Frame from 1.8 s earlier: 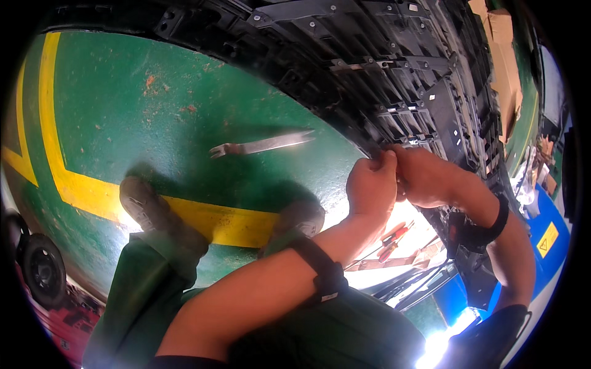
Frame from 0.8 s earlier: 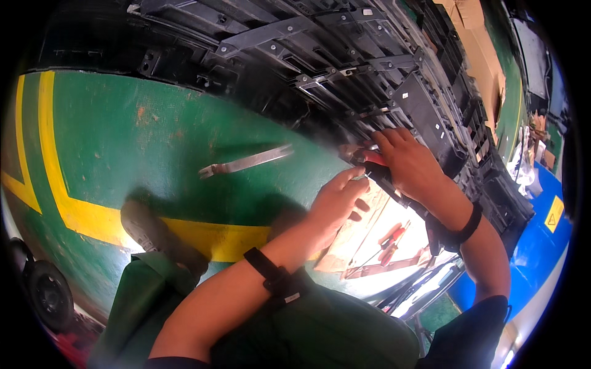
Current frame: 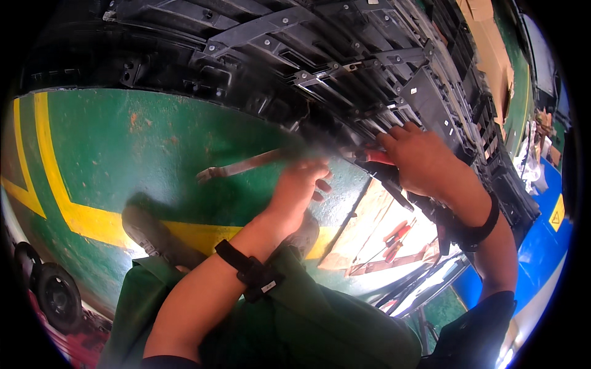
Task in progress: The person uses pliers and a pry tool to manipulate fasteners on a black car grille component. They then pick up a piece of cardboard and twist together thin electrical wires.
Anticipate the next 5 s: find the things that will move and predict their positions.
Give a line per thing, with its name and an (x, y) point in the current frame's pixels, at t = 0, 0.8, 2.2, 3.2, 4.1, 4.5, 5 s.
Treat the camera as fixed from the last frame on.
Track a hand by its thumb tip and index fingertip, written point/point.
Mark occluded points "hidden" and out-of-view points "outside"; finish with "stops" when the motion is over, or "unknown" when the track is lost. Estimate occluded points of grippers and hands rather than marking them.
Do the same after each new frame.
red-handled pliers: (371, 156) (337, 204) (263, 170) (276, 171) (270, 169) (275, 185) (290, 188)
left hand: (326, 168)/(329, 164) (271, 129)/(273, 126) (180, 98)/(185, 92) (277, 153)/(281, 156) (276, 152)/(279, 151) (270, 144)/(278, 113) (280, 149)/(283, 130)
right hand: (403, 166)/(390, 145) (346, 250)/(334, 232) (278, 221)/(258, 193) (293, 218)/(264, 182) (292, 223)/(261, 179) (291, 236)/(272, 205) (313, 232)/(301, 210)

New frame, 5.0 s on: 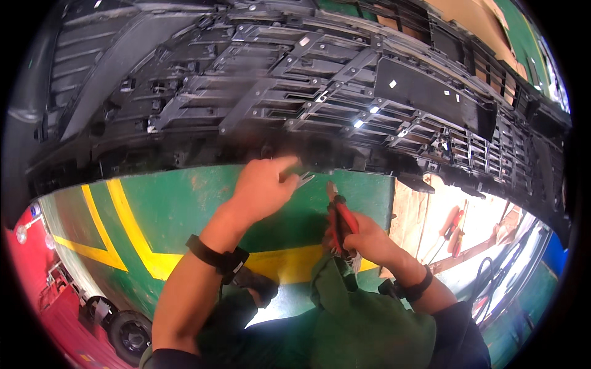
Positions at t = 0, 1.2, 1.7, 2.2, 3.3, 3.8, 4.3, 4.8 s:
red-handled pliers: (340, 212) (358, 210) (360, 215) stops
metal forked pry tool: (303, 179) hidden (282, 206) (294, 194) (282, 155) (285, 150) (282, 160) (275, 166)
black car bumper with grille: (374, 90) (374, 90) (374, 90) (380, 93) (383, 99) (398, 99) (367, 89) (376, 93)
left hand: (295, 179)/(295, 166) (299, 180)/(286, 158) (263, 209)/(266, 203) (270, 191)/(276, 187) (277, 152)/(261, 145) (269, 149)/(258, 143) (280, 154)/(265, 148) (264, 159)/(259, 154)
right hand: (345, 238)/(332, 222) (376, 228)/(378, 202) (404, 202)/(424, 190) (411, 181)/(420, 172) (455, 149)/(462, 135) (456, 150)/(465, 135) (466, 146)/(471, 131) (467, 145)/(472, 133)

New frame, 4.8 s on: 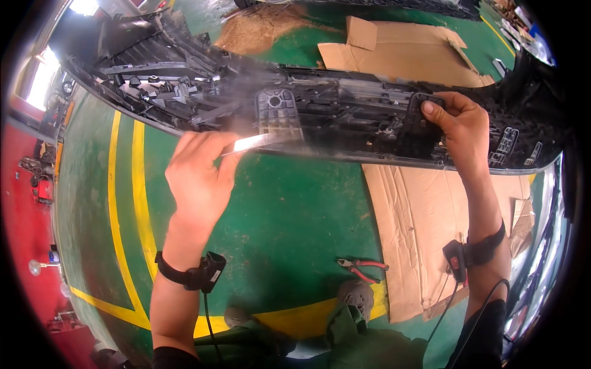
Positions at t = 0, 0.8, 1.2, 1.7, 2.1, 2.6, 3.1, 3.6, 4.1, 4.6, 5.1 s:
metal forked pry tool: (242, 145) (183, 146) (183, 143) (194, 165) (204, 174) (213, 182) (207, 178) stops
black car bumper with grille: (342, 113) (339, 106) (332, 104) (315, 111) (321, 109) (334, 115) (344, 123) (345, 125) (345, 125) (343, 136) (345, 126)
left hand: (236, 149)/(230, 139) (198, 132)/(213, 150) (212, 147)/(215, 149) (224, 179)/(222, 182) (228, 191)/(231, 196) (232, 197)/(234, 200) (230, 190)/(225, 192) stops
right hand: (424, 103)/(428, 99) (425, 119)/(430, 111) (422, 134)/(428, 127) (410, 195)/(414, 183) (410, 203)/(410, 189) (417, 211)/(420, 206) (416, 194)/(407, 195) (403, 200)/(393, 203) (402, 200)/(392, 206) unknown

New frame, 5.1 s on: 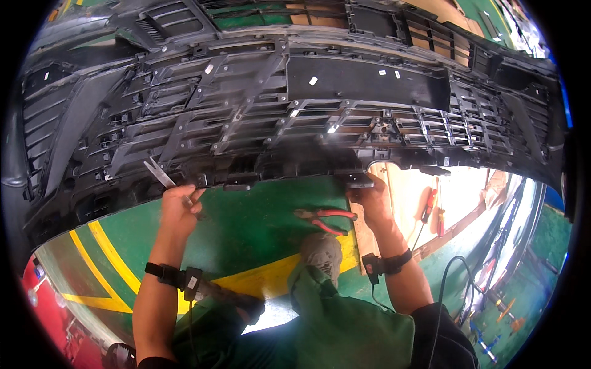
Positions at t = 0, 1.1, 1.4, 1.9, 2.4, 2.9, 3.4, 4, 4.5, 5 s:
metal forked pry tool: (166, 181) (166, 181) (165, 182) (166, 182) (175, 180) (171, 180) (157, 191) (106, 171) (99, 142) (125, 137)
black car bumper with grille: (299, 94) (304, 93) (303, 93) (303, 94) (304, 94) (302, 98) (292, 117) (286, 106) (285, 30) (251, 18)
left hand: (191, 186)/(188, 185) (191, 185)/(187, 185) (190, 186)/(187, 184) (192, 187)/(192, 179) (203, 188)/(199, 185) (201, 190)/(192, 192) (187, 190)/(181, 193) (125, 147)/(157, 143) (118, 118)/(140, 101) (146, 126)/(161, 113)
right hand: (362, 174)/(351, 180) (357, 186)/(348, 177) (382, 167)/(379, 164) (382, 167)/(387, 143) (378, 167)/(382, 145) (380, 163)/(382, 142) (390, 157)/(391, 148) (459, 110)/(468, 90) (449, 40)/(472, 29) (451, 32)/(471, 22)

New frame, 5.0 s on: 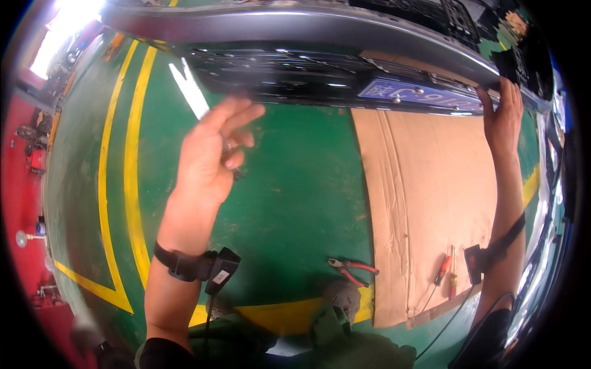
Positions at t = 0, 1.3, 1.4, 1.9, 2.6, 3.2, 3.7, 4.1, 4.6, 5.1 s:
metal forked pry tool: (199, 104) (116, 96) (99, 102) (110, 104) (127, 109) (191, 23) (282, 215) (319, 255) (340, 254) (344, 245)
black car bumper with grille: (337, 65) (354, 96) (356, 110) (387, 160) (396, 147) (411, 90) (387, 60) (376, 71) stops
left hand: (233, 101)/(244, 105) (127, 69)/(163, 74) (107, 73)/(142, 79) (108, 119)/(129, 115) (124, 70)/(146, 92) (210, 22)/(221, 42) (283, 227)/(281, 226) (309, 256)/(314, 249) (333, 256)/(340, 247) (226, 188)/(245, 173)
right hand: (484, 87)/(496, 76) (482, 123)/(496, 108) (477, 128)/(489, 115) (465, 197)/(469, 191) (495, 197)/(499, 191) (508, 116)/(517, 95) (498, 113)/(508, 91) (396, 287)/(394, 284) (379, 294)/(381, 287) (362, 290)/(368, 279)

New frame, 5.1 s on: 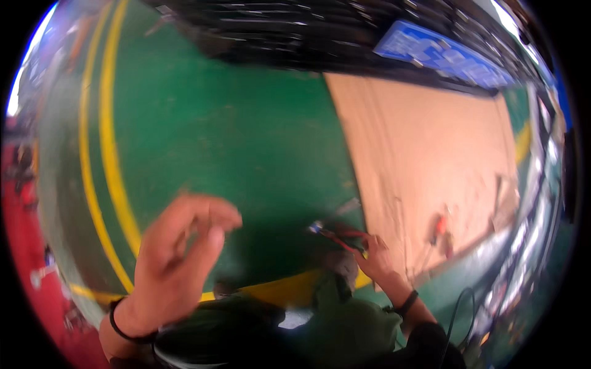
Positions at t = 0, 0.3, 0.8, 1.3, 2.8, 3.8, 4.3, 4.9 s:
left hand: (216, 233)/(229, 214) (219, 306)/(228, 298) (159, 301)/(174, 294) outside unknown
right hand: (358, 251)/(362, 240) (358, 244)/(358, 229) (304, 142)/(314, 130) unknown

